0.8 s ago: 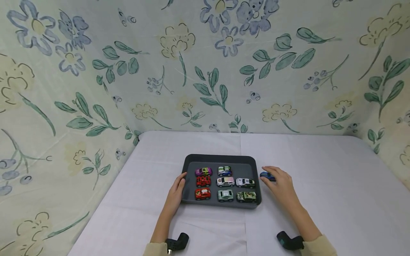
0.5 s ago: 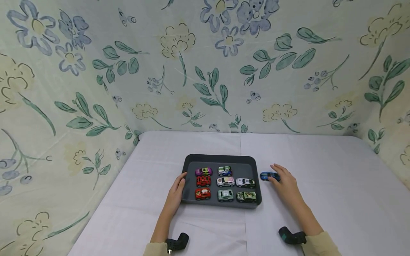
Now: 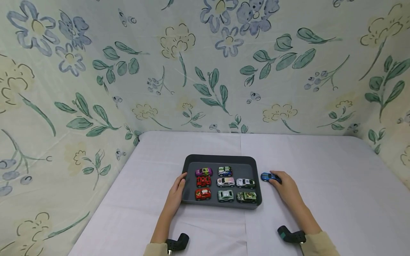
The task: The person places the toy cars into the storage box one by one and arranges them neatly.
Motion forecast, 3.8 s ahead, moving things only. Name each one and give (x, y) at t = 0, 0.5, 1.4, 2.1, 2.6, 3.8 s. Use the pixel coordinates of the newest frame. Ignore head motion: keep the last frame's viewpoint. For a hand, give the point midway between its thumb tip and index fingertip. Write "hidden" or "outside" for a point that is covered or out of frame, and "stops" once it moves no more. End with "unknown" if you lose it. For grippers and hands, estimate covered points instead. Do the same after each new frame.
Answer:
blue toy car: (270, 177) (267, 172) (244, 171) stops
right hand: (275, 176) (270, 172) (247, 169) (249, 170) (263, 169) (300, 190)

